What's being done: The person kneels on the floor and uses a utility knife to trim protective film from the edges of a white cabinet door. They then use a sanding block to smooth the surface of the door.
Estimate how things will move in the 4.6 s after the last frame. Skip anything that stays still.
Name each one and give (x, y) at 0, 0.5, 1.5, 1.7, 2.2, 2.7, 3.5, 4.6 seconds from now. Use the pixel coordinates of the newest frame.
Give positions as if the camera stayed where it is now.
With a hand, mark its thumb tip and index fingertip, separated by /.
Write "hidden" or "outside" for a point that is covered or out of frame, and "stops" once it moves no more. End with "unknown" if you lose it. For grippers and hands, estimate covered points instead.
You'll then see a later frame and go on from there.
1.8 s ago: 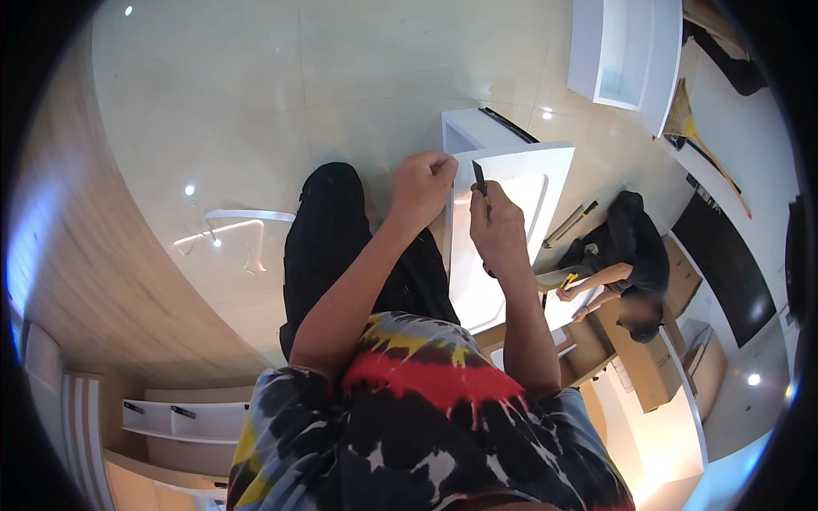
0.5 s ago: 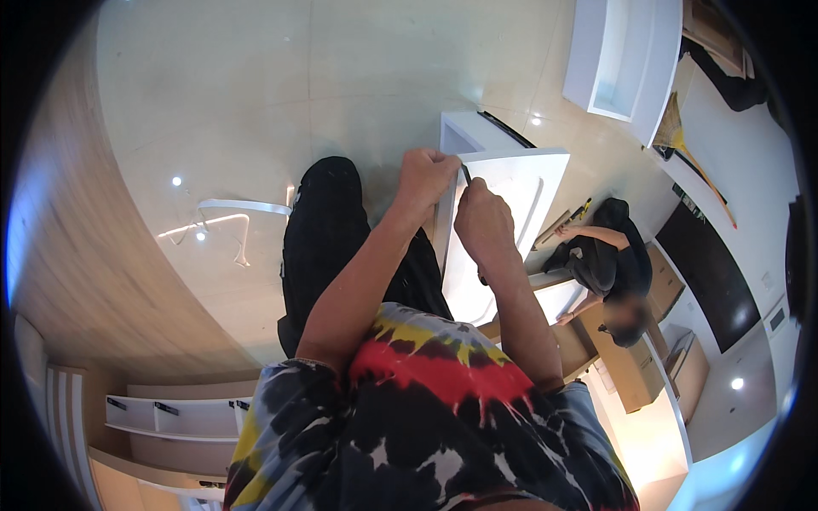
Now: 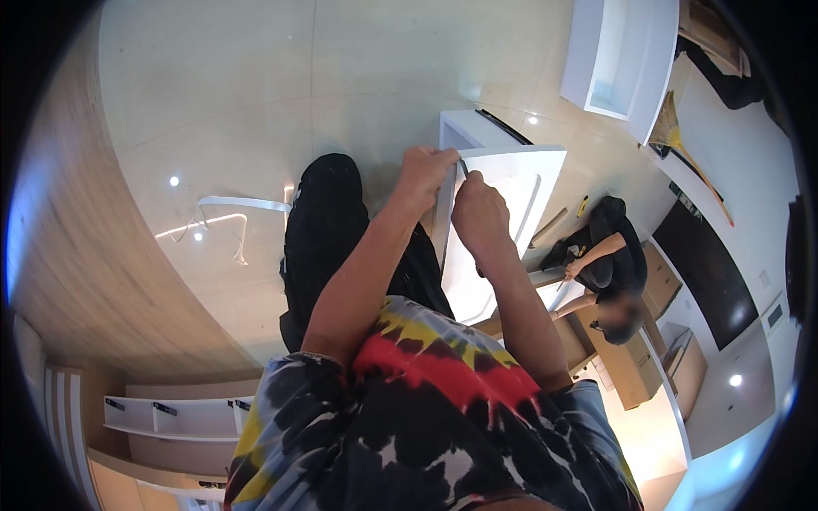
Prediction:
black and yellow utility knife: (467, 174) (463, 167) (492, 172) (486, 182) (482, 181) (481, 184) (483, 174) (473, 169)
right hand: (467, 196)/(471, 193) (464, 187)/(467, 185) (486, 178)/(486, 182) (483, 188)/(483, 192) (479, 188)/(484, 194) (476, 191)/(481, 194) (481, 186)/(490, 189) (472, 179)/(482, 187)

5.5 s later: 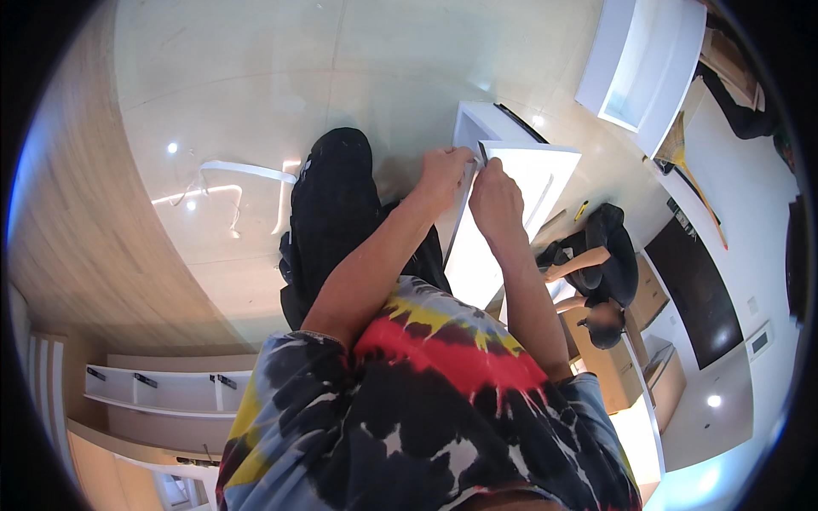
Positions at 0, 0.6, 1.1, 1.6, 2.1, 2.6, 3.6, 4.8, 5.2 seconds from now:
black and yellow utility knife: (486, 160) (489, 169) (489, 172) (482, 171) (483, 174) (481, 175) (499, 233) (442, 295) (473, 248)
white cabinet door panel with drawer box: (501, 217) (502, 219) (503, 222) (501, 223) (500, 219) (502, 225) (501, 218) (477, 228) (477, 223)
thin white strip of protective film: (476, 162) (474, 158) (476, 169) (469, 166) (468, 166) (468, 176) (461, 169) hidden (459, 137)
left hand: (472, 156)/(471, 162) (473, 154)/(469, 158) (474, 156)/(472, 160) (466, 159)/(465, 163) (467, 160)/(464, 163) (463, 166)/(459, 168) (442, 174)/(447, 183) (461, 184)/(459, 183) (462, 144)/(464, 145)
right hand: (483, 180)/(488, 181) (488, 190)/(492, 192) (485, 187)/(490, 186) (478, 187)/(483, 188) (481, 193)/(486, 195) (477, 186)/(484, 191) (490, 229)/(493, 224) (437, 291)/(444, 286) (468, 250)/(467, 240)

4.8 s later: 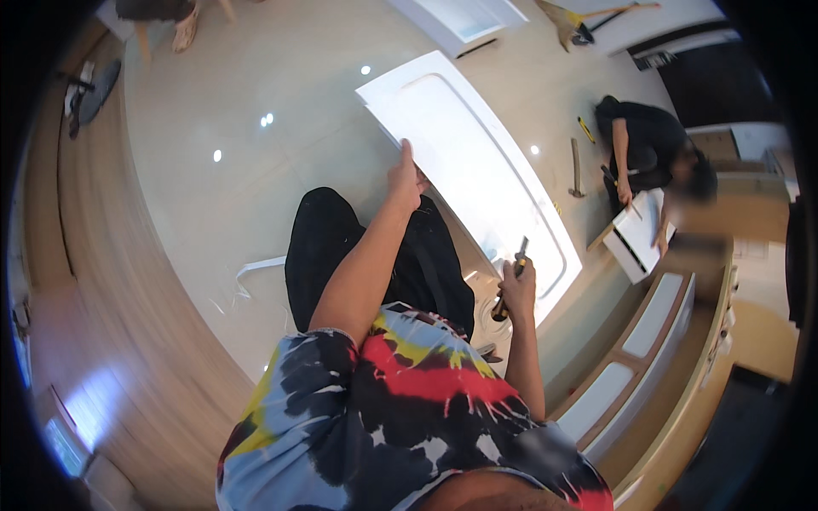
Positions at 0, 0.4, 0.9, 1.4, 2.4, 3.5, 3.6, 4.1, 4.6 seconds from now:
black and yellow utility knife: (518, 267) (451, 160) (403, 117) (397, 117) (397, 120) (398, 126) (396, 129) (399, 134) (409, 139)
white cabinet door panel with drawer box: (470, 172) (462, 164) (474, 164) (487, 171) stops
thin white strip of protective film: hidden (367, 116) (364, 114) (355, 116) (343, 117) (340, 123) (342, 126) (339, 131) (343, 136)
left hand: (406, 142)/(421, 155) (375, 118)/(384, 122) (379, 119)/(386, 123) (383, 123)/(388, 127) (381, 126)/(387, 130) (391, 135)/(394, 139) (393, 140)/(396, 143) (396, 146)/(400, 150) (401, 153)/(406, 156)
right hand: (505, 264)/(513, 260) (445, 162)/(445, 164) (396, 120)/(408, 122) (397, 121)/(410, 121) (399, 129)/(410, 126) (400, 136)/(413, 135) (399, 135)/(410, 134) (403, 145)/(414, 141) (412, 150)/(422, 145)

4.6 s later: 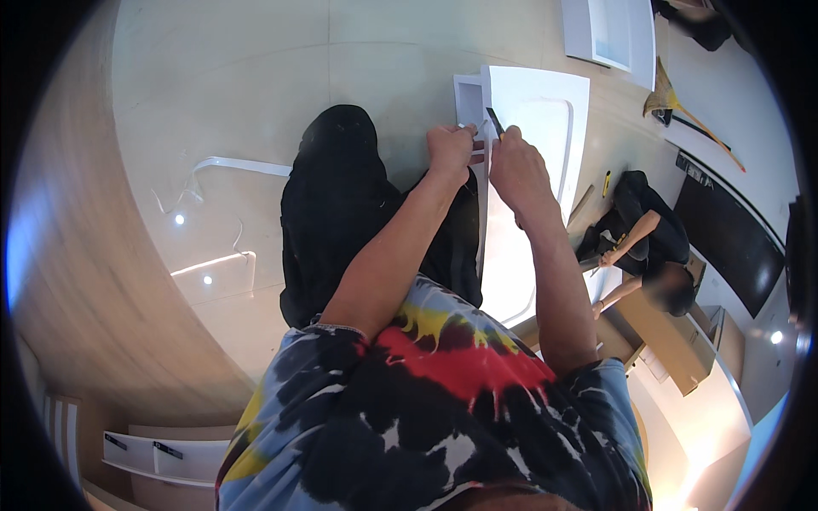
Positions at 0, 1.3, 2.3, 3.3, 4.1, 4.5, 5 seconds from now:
black and yellow utility knife: (500, 130) (489, 145) (493, 264) (494, 206) (482, 153) (470, 132) (468, 130)
white cabinet door panel with drawer box: (527, 189) (527, 189) (516, 193) (508, 173) (497, 164) stops
thin white strip of protective film: (476, 128) (453, 170) (527, 253) (527, 253) (484, 132) (450, 112) (422, 113)
left hand: (471, 124)/(472, 128) (453, 154)/(453, 156) (494, 172)/(479, 167) (426, 141)/(432, 153) (434, 104)/(439, 111) (441, 96)/(443, 108) (443, 106)/(447, 110)
right hand: (496, 146)/(507, 147) (490, 169)/(499, 169) (467, 267)/(500, 254) (492, 209)/(497, 190) (475, 157)/(482, 158) (465, 139)/(476, 142) (468, 142)/(480, 146)

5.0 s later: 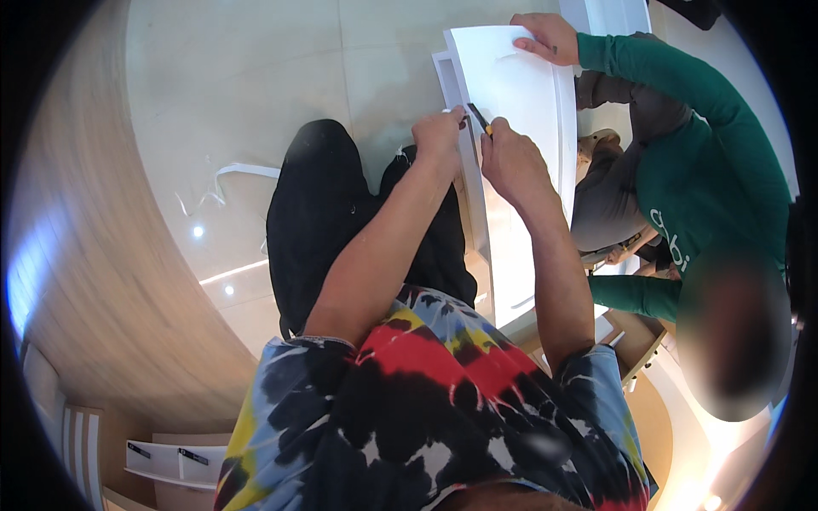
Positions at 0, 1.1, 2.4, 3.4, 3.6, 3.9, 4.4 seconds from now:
black and yellow utility knife: (486, 128) (489, 138) (478, 148) (484, 181) (479, 178) (478, 185) (476, 300)
thin white strip of protective film: (456, 114) (453, 127) (450, 156) (444, 172) (445, 183) (450, 195) (428, 186)
left hand: (461, 106)/(464, 110) (465, 124)/(466, 126) (458, 155)/(456, 163) (447, 176)/(437, 177) (442, 185)/(431, 182) (441, 198)/(435, 193) (394, 180)/(386, 196)
right hand: (486, 139)/(498, 141) (488, 154)/(500, 152) (483, 166)/(492, 165) (487, 194)/(494, 194) (483, 190)/(492, 192) (480, 198)/(490, 200) (468, 295)/(477, 292)

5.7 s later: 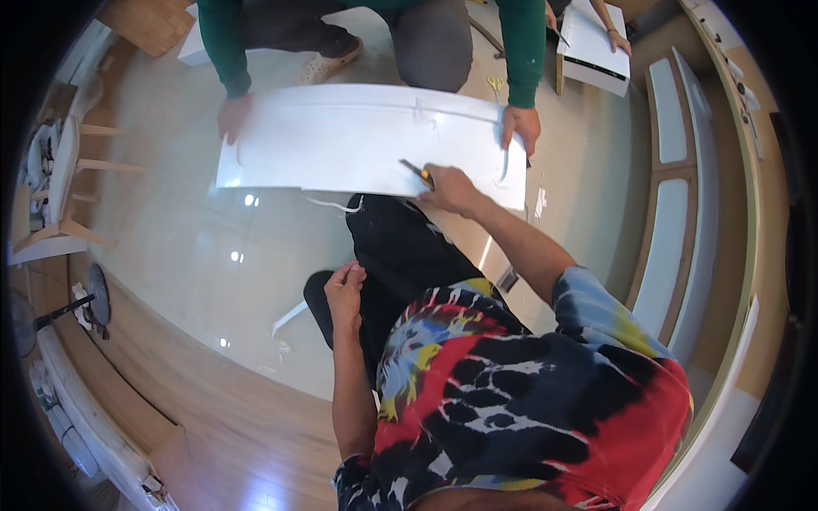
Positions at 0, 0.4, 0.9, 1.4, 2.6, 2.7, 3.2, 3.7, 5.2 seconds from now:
black and yellow utility knife: (424, 176) (424, 167) (419, 176) (434, 184) (324, 177) (326, 176) stops
white cabinet door panel with drawer box: (373, 143) (379, 139) (373, 140) (368, 154) (319, 158) stops
thin white strip of protective film: (335, 204) (335, 204) (335, 204) (347, 211) (310, 193) (310, 192) (318, 192) (320, 190) (329, 194)
left hand: (358, 266)/(360, 264) (365, 308)/(367, 302) (398, 280)/(403, 276) (316, 205)/(342, 198) (313, 187)/(320, 185) (315, 185)/(321, 185) (323, 184)/(328, 181) (325, 181)/(329, 179) (332, 189)/(337, 186)
right hand: (421, 198)/(433, 180) (417, 194)/(428, 174) (414, 196)/(425, 181) (425, 188)/(438, 190) (324, 183)/(332, 174) (326, 183)/(335, 173) (335, 181)/(341, 170) (330, 179)/(340, 168) (339, 180)/(342, 169)

